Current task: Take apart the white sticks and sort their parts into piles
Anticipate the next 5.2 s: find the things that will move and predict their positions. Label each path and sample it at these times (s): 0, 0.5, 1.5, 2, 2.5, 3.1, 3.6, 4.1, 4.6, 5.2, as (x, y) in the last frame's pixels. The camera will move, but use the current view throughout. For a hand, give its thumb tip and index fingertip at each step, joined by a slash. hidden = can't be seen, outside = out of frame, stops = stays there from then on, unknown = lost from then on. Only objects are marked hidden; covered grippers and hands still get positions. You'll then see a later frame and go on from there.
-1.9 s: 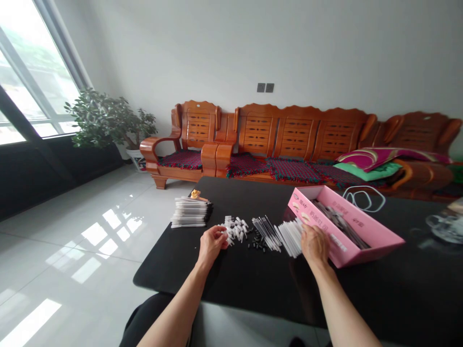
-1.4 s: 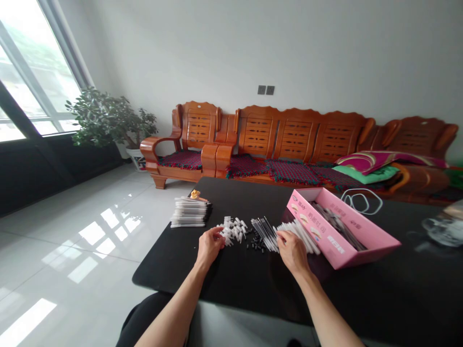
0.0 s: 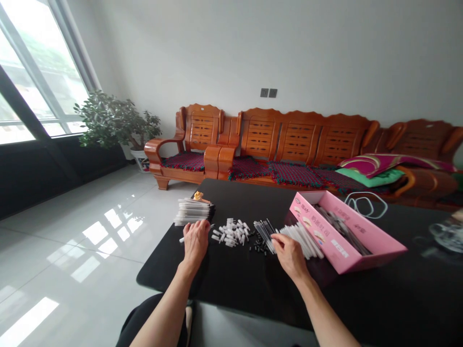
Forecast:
white stick pen: (196, 233) (237, 240) (238, 238) (237, 238) (238, 237) (238, 237) (239, 237) (225, 230) (231, 235) (225, 230)
left hand: (209, 228)/(211, 230) (244, 241)/(248, 238) (235, 229)/(237, 234) (235, 229)/(237, 234) (236, 229)/(237, 234) (236, 230)/(237, 235) (236, 229)/(237, 234) (226, 226)/(227, 230) (231, 228)/(232, 233) (225, 225)/(226, 229)
right hand: (274, 240)/(270, 238) (258, 240)/(256, 254) (254, 246)/(254, 254) (255, 244)/(253, 253) (254, 245)/(253, 254) (255, 246)/(255, 256) (257, 242)/(253, 256) (269, 242)/(268, 247) (266, 243)/(264, 243) (262, 249)/(261, 253)

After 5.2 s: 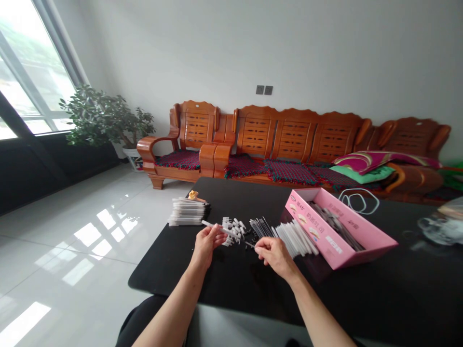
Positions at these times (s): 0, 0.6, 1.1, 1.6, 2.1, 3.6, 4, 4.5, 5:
white stick pen: (220, 229) (226, 233) (244, 247) (246, 249) (245, 249) (247, 248) (283, 239) (301, 230) hidden
thin pen refill: (255, 248) (277, 237) hidden hidden hidden hidden hidden hidden hidden
left hand: (220, 225)/(221, 228) (227, 229)/(227, 228) (238, 235)/(241, 235) (237, 234)/(241, 237) (236, 233)/(239, 235) (232, 230)/(235, 231) (216, 224)/(217, 223) (222, 232)/(221, 232) (208, 227)/(210, 224)
right hand: (258, 248)/(256, 252) (281, 242)/(279, 245) (248, 253)/(247, 260) (246, 246)/(243, 259) (247, 245)/(241, 257) (247, 244)/(241, 256) (274, 236)/(270, 233) (306, 235)/(301, 228) (298, 233)/(296, 228)

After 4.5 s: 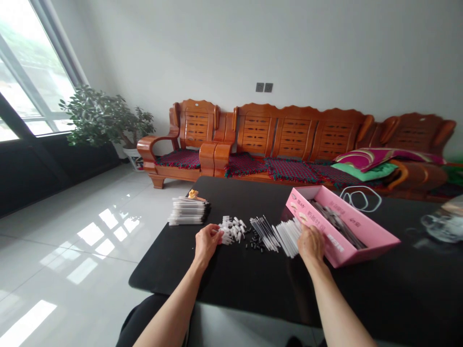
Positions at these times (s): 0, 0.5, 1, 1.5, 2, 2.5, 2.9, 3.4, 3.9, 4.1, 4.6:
white stick pen: hidden hidden hidden (183, 229) (184, 233) (201, 230) (231, 243) (232, 236) stops
left hand: (223, 231)/(222, 231) (209, 226)/(210, 223) (194, 231)/(198, 221) (191, 232)/(195, 227) (193, 234)/(196, 233) (212, 230)/(215, 230) (241, 243)/(246, 244) (229, 227)/(234, 231) stops
right hand: (307, 233)/(302, 226) (299, 231)/(297, 227) (295, 231)/(291, 226) (291, 231)/(288, 227) (290, 231)/(287, 228) (268, 236)/(264, 239) (250, 240)/(246, 255) stops

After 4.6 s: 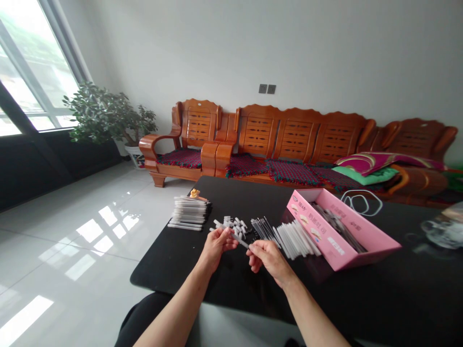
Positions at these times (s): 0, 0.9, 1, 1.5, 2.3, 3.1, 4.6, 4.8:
white stick pen: (234, 236) (234, 236) (232, 235) (229, 234) (208, 224) (245, 246) (245, 245) (247, 251)
left hand: (231, 228)/(234, 233) (232, 228)/(234, 234) (230, 227)/(231, 233) (228, 228)/(229, 233) (212, 220)/(213, 223) (242, 237)/(245, 236) (236, 230)/(240, 234) (236, 232)/(240, 236)
right hand: (250, 244)/(249, 254) (249, 249)/(250, 254) (250, 250)/(253, 253) (257, 239)/(255, 238) (275, 242)/(274, 248) (252, 249)/(247, 258) (245, 246)/(243, 255) (247, 244)/(237, 256)

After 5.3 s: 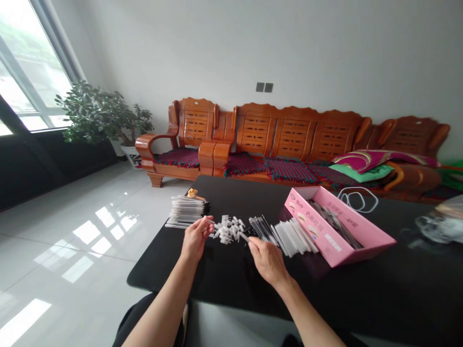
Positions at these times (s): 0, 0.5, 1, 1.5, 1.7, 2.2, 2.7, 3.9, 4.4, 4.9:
white stick pen: (255, 246) (303, 228) hidden hidden hidden hidden hidden hidden hidden hidden
white stick pen: hidden hidden hidden (182, 228) (184, 237) (222, 235) (232, 228) (229, 234) stops
left hand: (209, 218)/(211, 218) (219, 229)/(217, 227) (212, 231)/(213, 224) (192, 232)/(195, 228) (196, 235)/(198, 234) (233, 238)/(238, 238) (229, 227)/(233, 234) (228, 227)/(232, 233) stops
right hand: (253, 242)/(250, 247) (304, 231)/(302, 224) (304, 230)/(299, 223) (290, 230)/(286, 223) (286, 230)/(282, 223) (251, 236)/(245, 248) (250, 239)/(247, 250) (244, 244)/(245, 253) (244, 243)/(244, 251) (245, 247)/(245, 255)

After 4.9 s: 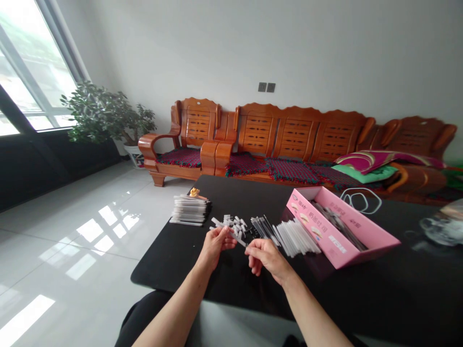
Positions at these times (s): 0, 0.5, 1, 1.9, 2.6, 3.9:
white stick pen: (231, 233) (225, 232) (224, 229) (245, 240) stops
left hand: (230, 226)/(232, 232) (227, 226)/(229, 232) (225, 224)/(227, 229) (245, 237)/(246, 237) (234, 228)/(240, 233) (236, 229)/(240, 234)
right hand: (248, 246)/(248, 255) (256, 235)/(254, 242) (253, 246)/(251, 250) (250, 243)/(243, 252) (243, 244)/(245, 258) (244, 242)/(244, 250)

